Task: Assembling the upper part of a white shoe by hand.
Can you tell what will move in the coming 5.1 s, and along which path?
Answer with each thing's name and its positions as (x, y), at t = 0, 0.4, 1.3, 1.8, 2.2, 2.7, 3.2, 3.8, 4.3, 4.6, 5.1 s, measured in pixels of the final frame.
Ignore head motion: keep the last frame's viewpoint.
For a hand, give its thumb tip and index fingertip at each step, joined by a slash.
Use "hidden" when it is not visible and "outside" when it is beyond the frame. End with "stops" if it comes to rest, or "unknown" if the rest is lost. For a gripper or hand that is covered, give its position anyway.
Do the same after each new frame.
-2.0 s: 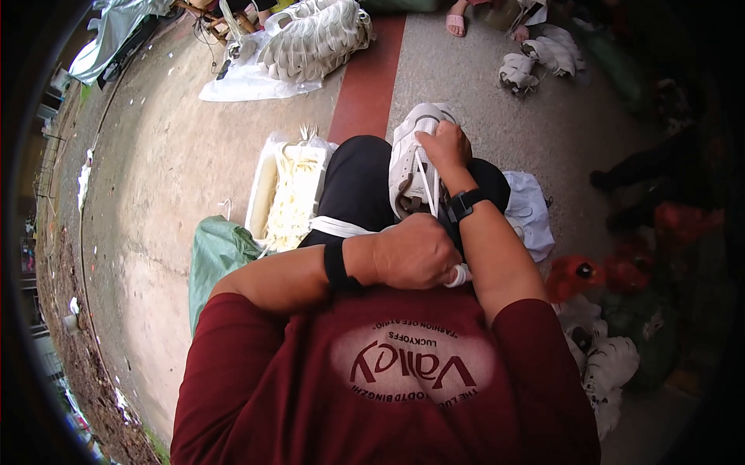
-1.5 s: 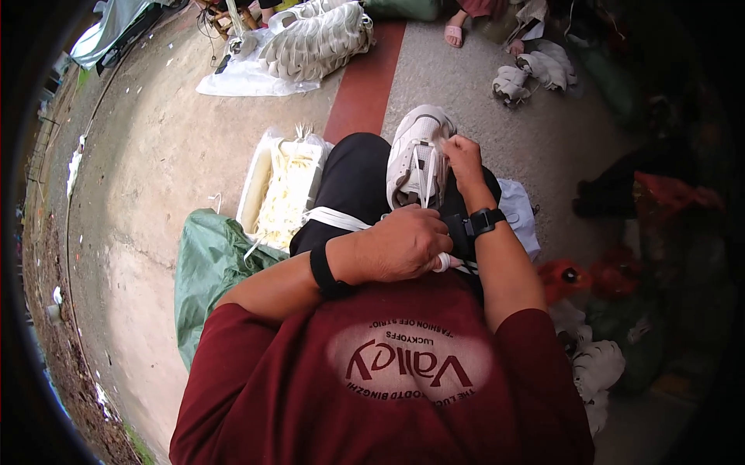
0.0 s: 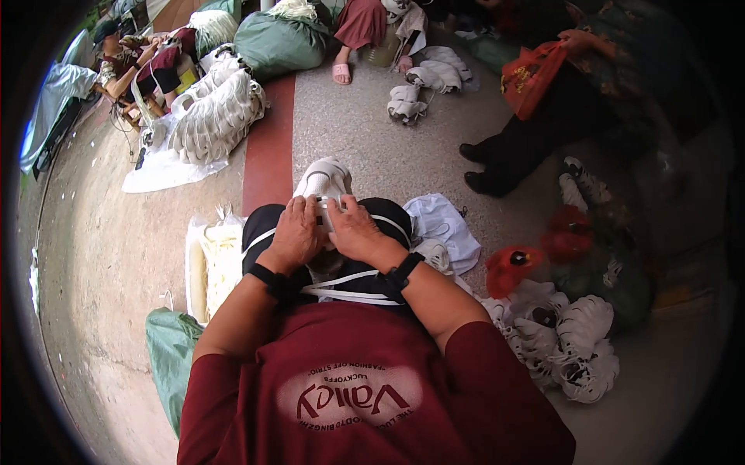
white flat shoelace: (322, 207) (328, 191) (323, 194) stops
left hand: (316, 227)/(309, 196) (319, 210)/(316, 190) (204, 240)/(205, 239) (161, 316)/(161, 318) (215, 268)/(214, 274) (304, 207)/(298, 214) (301, 211)/(301, 214) (305, 210)/(299, 215) (304, 211)/(295, 218) (306, 209)/(298, 217) (313, 210)/(306, 216)
right hand: (335, 233)/(335, 200) (331, 221)/(334, 194) (454, 215)/(453, 215) (516, 285)/(514, 288) (435, 239)/(437, 246) (339, 185)/(340, 187) (339, 185)/(344, 189) (343, 181)/(342, 187) (342, 187)/(343, 191) (344, 185)/(347, 188) (347, 186)/(351, 192)

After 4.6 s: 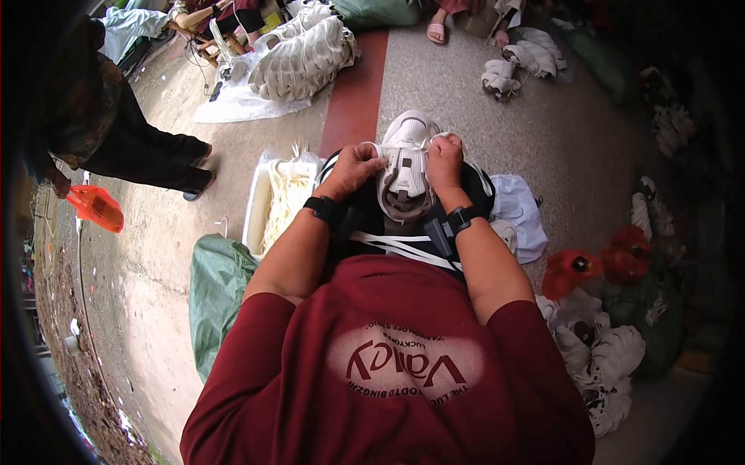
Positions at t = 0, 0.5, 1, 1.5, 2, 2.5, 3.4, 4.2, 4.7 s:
white shoe upper: (409, 165) (415, 168) (413, 139) (420, 140) (407, 161) (411, 163) (409, 160) (409, 162) (408, 168)
white flat shoelace: (405, 146) (407, 151) (375, 146) (385, 148) (388, 148) (398, 142) (402, 145) (395, 146) (435, 140)
left hand: (387, 160)/(377, 167) (394, 163)/(386, 167) (424, 153)/(421, 151) (433, 164)/(429, 160) (384, 159)/(378, 163) (390, 145)/(388, 139) (398, 150)/(390, 149) (388, 157)/(387, 156) (407, 165)/(403, 159)
right hand: (429, 144)/(432, 147) (431, 145)/(435, 152) (425, 152)/(428, 148) (433, 151)/(430, 152) (405, 154)/(407, 155) (404, 160)/(403, 144) (408, 148)/(403, 145) (399, 152)/(404, 154) (487, 126)/(482, 137)

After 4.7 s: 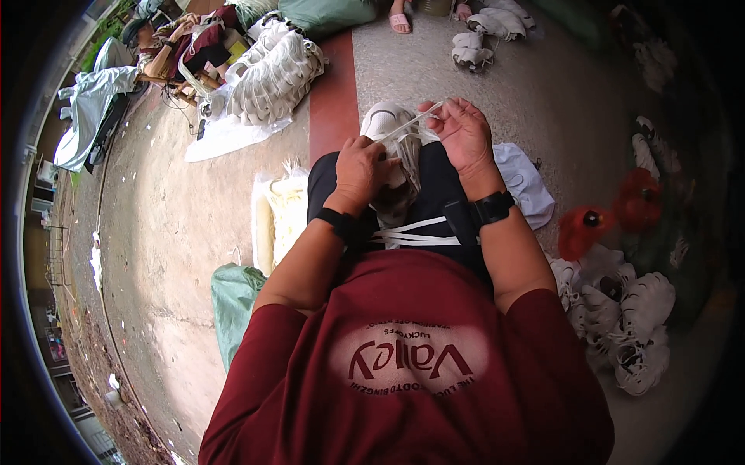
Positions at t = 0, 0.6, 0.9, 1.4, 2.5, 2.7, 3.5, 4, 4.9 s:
white flat shoelace: (405, 127) (389, 146) (384, 149) (386, 145) (388, 147) (388, 141) (392, 139) (389, 146) (387, 145)
left hand: (387, 157)/(382, 152) (240, 212)/(239, 214) (289, 187)/(291, 181) (372, 140)/(370, 143) (369, 134)/(370, 135) (371, 136)/(374, 143) (367, 140)/(362, 142) (344, 153)/(341, 155) (369, 159)/(362, 158)
right hand: (451, 100)/(449, 112) (570, 177)/(572, 189) (482, 157)/(483, 155) (401, 139)/(399, 137) (400, 140)/(403, 150) (399, 132)/(404, 143) (422, 128)/(428, 130) (457, 148)/(462, 149) (418, 143)/(420, 145)

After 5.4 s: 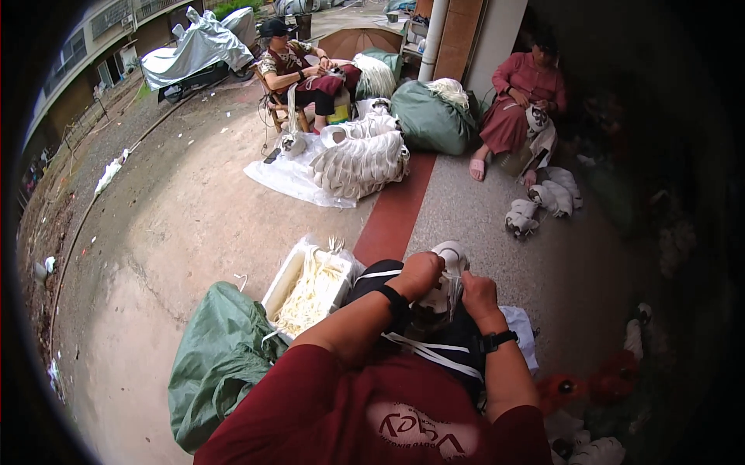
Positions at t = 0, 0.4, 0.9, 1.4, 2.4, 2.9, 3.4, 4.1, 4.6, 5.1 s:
white flat shoelace: (448, 277) (436, 270) (434, 273) (432, 268) (435, 268) (430, 266) (441, 265) (430, 264) (424, 268) (428, 271)
left hand: (434, 272)/(434, 271) (365, 270)/(366, 268) (269, 306)/(267, 305) (283, 300)/(276, 305) (413, 272)/(407, 274) (416, 265)/(416, 270) (425, 268)/(419, 265) (429, 287)/(427, 281) (420, 282)/(418, 280) (417, 280)/(419, 273)
right hand: (464, 281)/(464, 282) (503, 302)/(504, 303) (541, 357)/(541, 359) (517, 358)/(519, 362) (450, 274)/(450, 279) (442, 283)/(446, 282) (453, 281)/(453, 283) (433, 275)/(432, 272) (427, 279)/(429, 276) (426, 300)/(427, 302)

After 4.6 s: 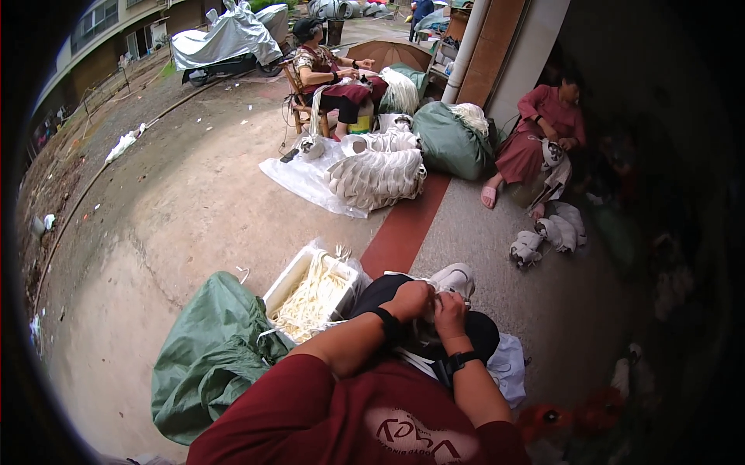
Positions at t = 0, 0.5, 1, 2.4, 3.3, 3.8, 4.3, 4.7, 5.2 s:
white flat shoelace: (435, 288) (439, 292) (455, 304) stops
left hand: (429, 301)/(427, 299) (427, 299)/(429, 293) (451, 314)/(451, 310) (433, 304)/(429, 302) (429, 312)/(427, 308) (431, 298)/(426, 297) (430, 297)/(429, 296) (425, 298)/(422, 297) (429, 298)/(428, 296)
right hand: (436, 299)/(439, 297) (434, 319)/(434, 321) (461, 315)/(461, 316) (468, 308)/(464, 303) (461, 318)/(458, 317) (463, 312)/(458, 311) (462, 314)/(457, 313) (467, 314)/(465, 310) (468, 312)/(466, 310)

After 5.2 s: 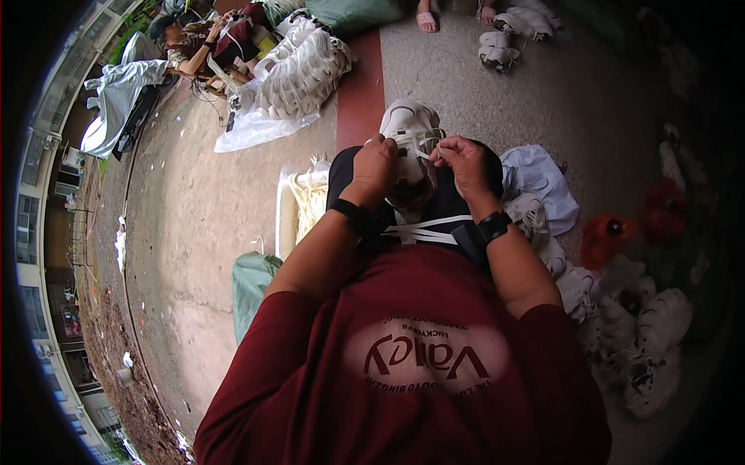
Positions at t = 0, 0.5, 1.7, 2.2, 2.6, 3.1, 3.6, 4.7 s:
white flat shoelace: (419, 143) (425, 147) (399, 143) (398, 145) (400, 147) stops
left hand: (392, 157)/(390, 156) (408, 153)/(406, 147) (417, 206)/(413, 202) (418, 209)/(417, 205) (410, 204)/(408, 202) (408, 209)/(408, 206) (394, 162)/(392, 159) (319, 146)/(318, 159)
right hand: (439, 148)/(435, 147) (438, 150)/(434, 148) (421, 157)/(422, 158) (413, 154)/(416, 156) (420, 156)/(420, 153) (414, 154)/(414, 153) (417, 157)/(415, 154) (496, 133)/(488, 145)

